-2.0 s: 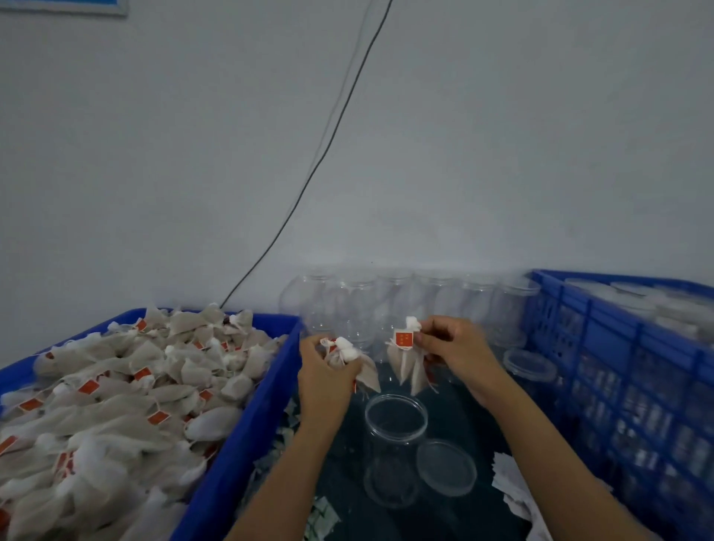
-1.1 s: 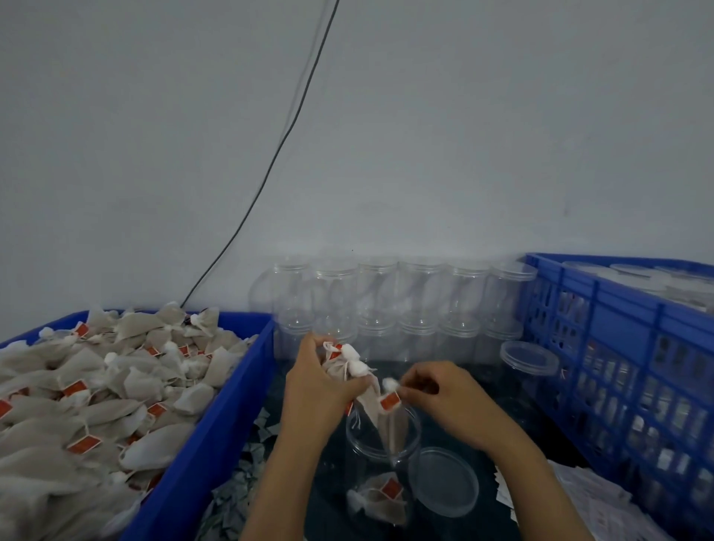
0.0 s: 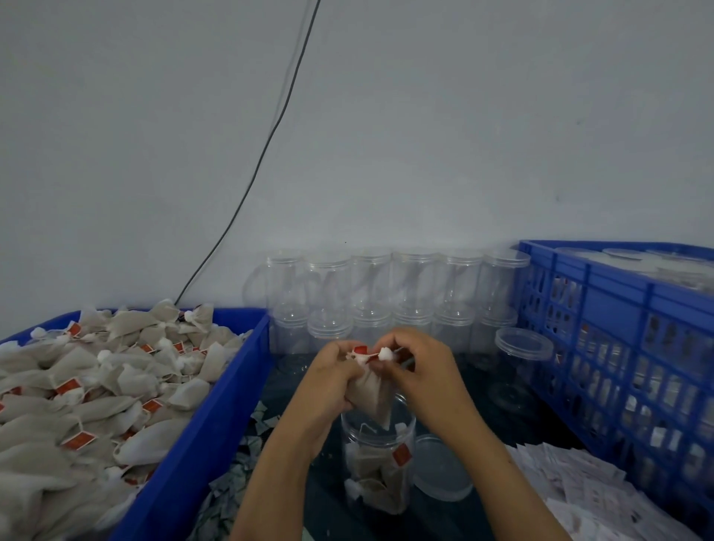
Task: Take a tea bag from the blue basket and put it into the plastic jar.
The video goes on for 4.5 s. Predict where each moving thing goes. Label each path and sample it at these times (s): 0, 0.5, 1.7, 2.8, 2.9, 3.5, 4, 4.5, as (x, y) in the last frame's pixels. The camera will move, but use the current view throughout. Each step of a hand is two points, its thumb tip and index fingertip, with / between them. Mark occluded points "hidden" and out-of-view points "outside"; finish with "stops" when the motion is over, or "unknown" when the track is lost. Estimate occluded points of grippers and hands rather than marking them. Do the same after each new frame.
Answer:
bunch of white tea bags with red tags: (369, 385) (362, 396) (370, 427) (371, 450) stops
left hand: (361, 367)/(369, 348) (339, 354)/(343, 359) (372, 388)/(369, 372) (319, 374)/(336, 373) (315, 376)/(332, 375) (256, 461)/(268, 449) (281, 428)/(281, 427) (394, 395)/(376, 389)
right hand: (370, 360)/(369, 358) (368, 383)/(368, 362) (399, 385)/(358, 389) (378, 412)/(349, 425) (392, 394)/(354, 404) (444, 416)/(422, 394) (440, 453)/(427, 440) (440, 460)/(425, 451)

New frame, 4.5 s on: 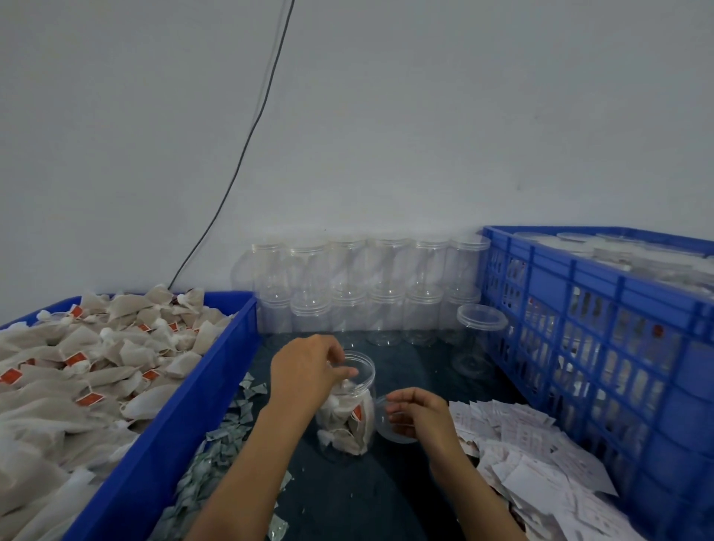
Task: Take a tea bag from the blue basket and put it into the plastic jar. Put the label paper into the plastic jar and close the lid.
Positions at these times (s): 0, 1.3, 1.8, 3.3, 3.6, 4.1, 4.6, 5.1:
clear plastic jar: (346, 405) (344, 402) (345, 402) (351, 397) (353, 398) (347, 398) (336, 397) (353, 392)
clear round plastic lid: (397, 419) (397, 419) (397, 419) (397, 419) (397, 419) (397, 419) (390, 414) (390, 378)
white paper label: hidden hidden (453, 418) (349, 401) (358, 397) (358, 396) (352, 397) (364, 408)
left hand: (358, 358)/(344, 353) (371, 428)/(330, 374) (370, 430)/(330, 375) (383, 431)/(345, 365) (384, 432)/(349, 365) (378, 428)/(338, 370) (366, 423)/(322, 369) (377, 431)/(340, 358)
right hand: (399, 412)/(386, 403) (458, 414)/(463, 425) (465, 418)/(466, 426) (352, 382)/(354, 394) (366, 360)/(345, 367) (379, 351)/(356, 353) (370, 437)/(408, 365) (376, 396)/(409, 323)

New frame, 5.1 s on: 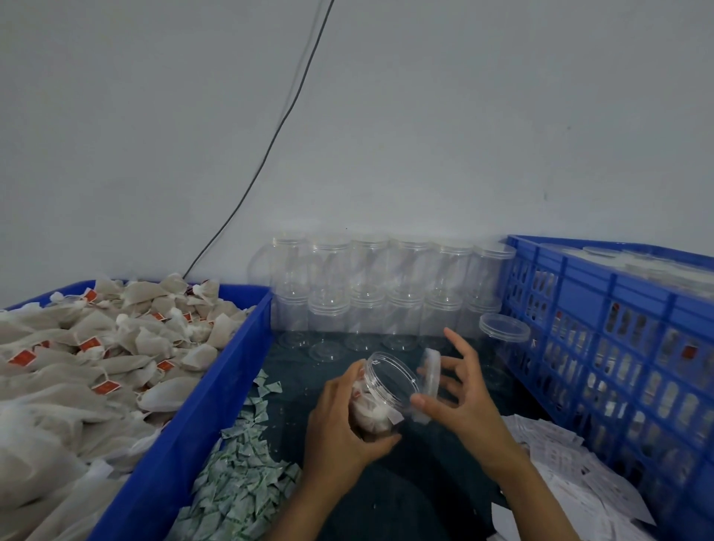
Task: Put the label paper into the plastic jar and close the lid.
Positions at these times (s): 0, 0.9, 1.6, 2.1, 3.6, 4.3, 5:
clear plastic jar: (382, 397) (380, 397) (371, 395) (364, 396) (636, 191) (644, 278) hidden
clear round plastic lid: (427, 385) (425, 381) (413, 376) (403, 377) (671, 137) (657, 251) hidden
bunch of white tea bags with red tags: (373, 408) (382, 396) (371, 397) (365, 398) (624, 207) hidden hidden
left hand: (404, 440)/(368, 361) (386, 419)/(361, 368) (349, 376)/(373, 381) (341, 377)/(378, 385) (588, 195)/(597, 164) (621, 270)/(613, 267) (543, 272)/(541, 255)
right hand: (408, 403)/(442, 329) (417, 368)/(418, 342) (403, 364)/(398, 333) (391, 375)/(391, 335) (604, 160)/(643, 164) (624, 286)/(674, 266) (624, 223)/(620, 227)

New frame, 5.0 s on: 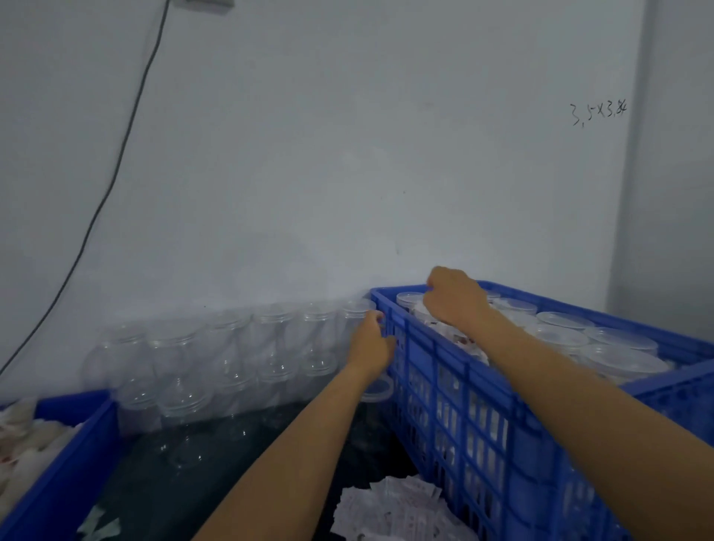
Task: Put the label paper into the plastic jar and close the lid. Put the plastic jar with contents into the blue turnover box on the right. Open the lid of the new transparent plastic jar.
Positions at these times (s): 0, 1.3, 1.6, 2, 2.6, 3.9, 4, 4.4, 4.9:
clear plastic jar: (374, 411) (332, 419) (270, 489) (238, 528) (249, 528) (237, 530) (233, 532) outside outside
clear round plastic lid: (377, 387) (337, 385) (276, 455) (238, 496) (260, 498) (244, 501) (243, 500) (243, 504) (290, 474)
left hand: (387, 335)/(385, 317) (352, 428)/(320, 398) (301, 514)/(253, 466) outside/(224, 495) outside/(236, 485) outside/(218, 487) outside/(221, 495) outside/(231, 504) outside/(233, 510)
right hand: (433, 291)/(433, 293) (310, 393)/(349, 373) (235, 476)/(298, 416) (195, 529)/(257, 454) (231, 503)/(259, 463) (217, 532)/(283, 451) (223, 529)/(271, 456) (223, 531)/(277, 452) (288, 480)/(313, 447)

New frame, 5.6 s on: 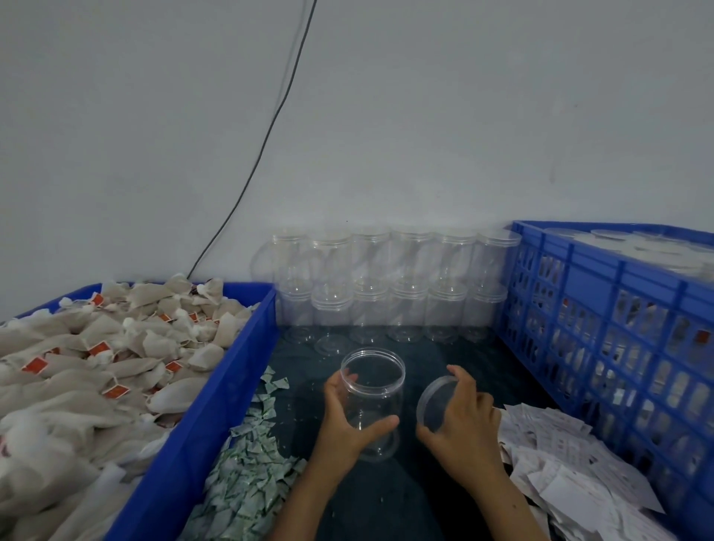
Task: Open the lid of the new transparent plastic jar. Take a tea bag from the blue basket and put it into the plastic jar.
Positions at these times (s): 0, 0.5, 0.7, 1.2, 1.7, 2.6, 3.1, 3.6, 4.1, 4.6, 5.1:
clear round plastic lid: (438, 404) (436, 427) stops
bunch of white tea bags with red tags: hidden hidden hidden hidden hidden (133, 372) (142, 357) (97, 377) (139, 362) (91, 395) (130, 364)
left hand: (401, 423)/(353, 367) (334, 368)/(335, 364) (309, 343)/(312, 343) (163, 353)/(175, 353) (109, 388)/(81, 372) (56, 407)/(80, 372) (80, 348)/(72, 354) (96, 348)/(104, 329) (75, 444)/(74, 409) (89, 338)/(90, 316) (92, 435)/(103, 410)
right hand: (414, 420)/(447, 364) (416, 425)/(442, 388) (402, 335)/(407, 325) (223, 343)/(207, 341) (113, 410)/(108, 396) (140, 350)/(139, 349) (143, 339)/(144, 326) (74, 365)/(69, 356) (141, 340)/(139, 332) (60, 385)/(72, 359) (127, 338)/(125, 334)

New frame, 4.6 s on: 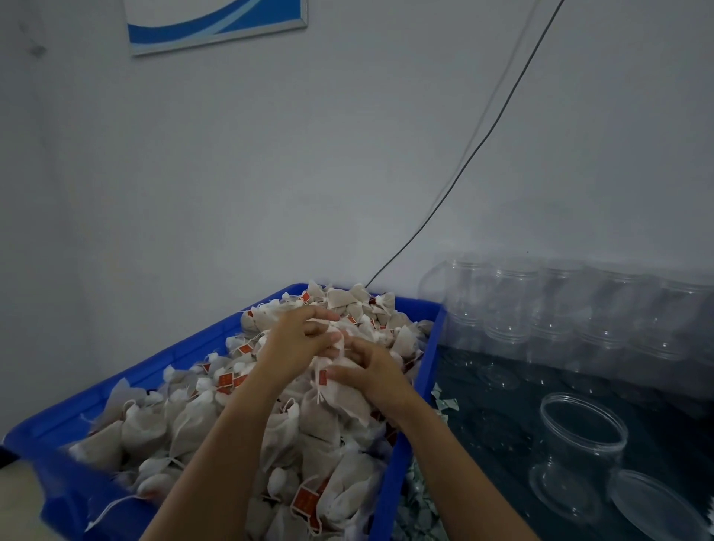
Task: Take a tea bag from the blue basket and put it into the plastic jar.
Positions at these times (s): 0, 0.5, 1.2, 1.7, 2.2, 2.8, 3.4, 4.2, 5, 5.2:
bunch of white tea bags with red tags: (338, 377) (359, 358) (345, 368) (369, 357) (375, 356) (461, 352) (671, 394) (631, 393) (661, 386) (636, 402)
white tea bag: hidden hidden hidden hidden hidden (403, 314) (610, 369) (568, 381) (583, 428) (580, 443)
left hand: (339, 332)/(341, 316) (330, 408)/(332, 389) (334, 336)/(325, 320) (303, 342)/(312, 335) (330, 378)/(316, 362) (394, 300)/(387, 297) (642, 328)/(657, 345) (593, 340)/(606, 346) (594, 389)/(583, 393) (590, 399)/(582, 403)
right hand: (324, 364)/(325, 346) (359, 337)/(356, 333) (340, 343)/(327, 351) (373, 329)/(370, 342) (379, 330)/(379, 341) (461, 323)/(448, 322) (660, 361)/(632, 363) (627, 362)/(596, 361) (652, 352)/(641, 364) (624, 368)/(619, 385)

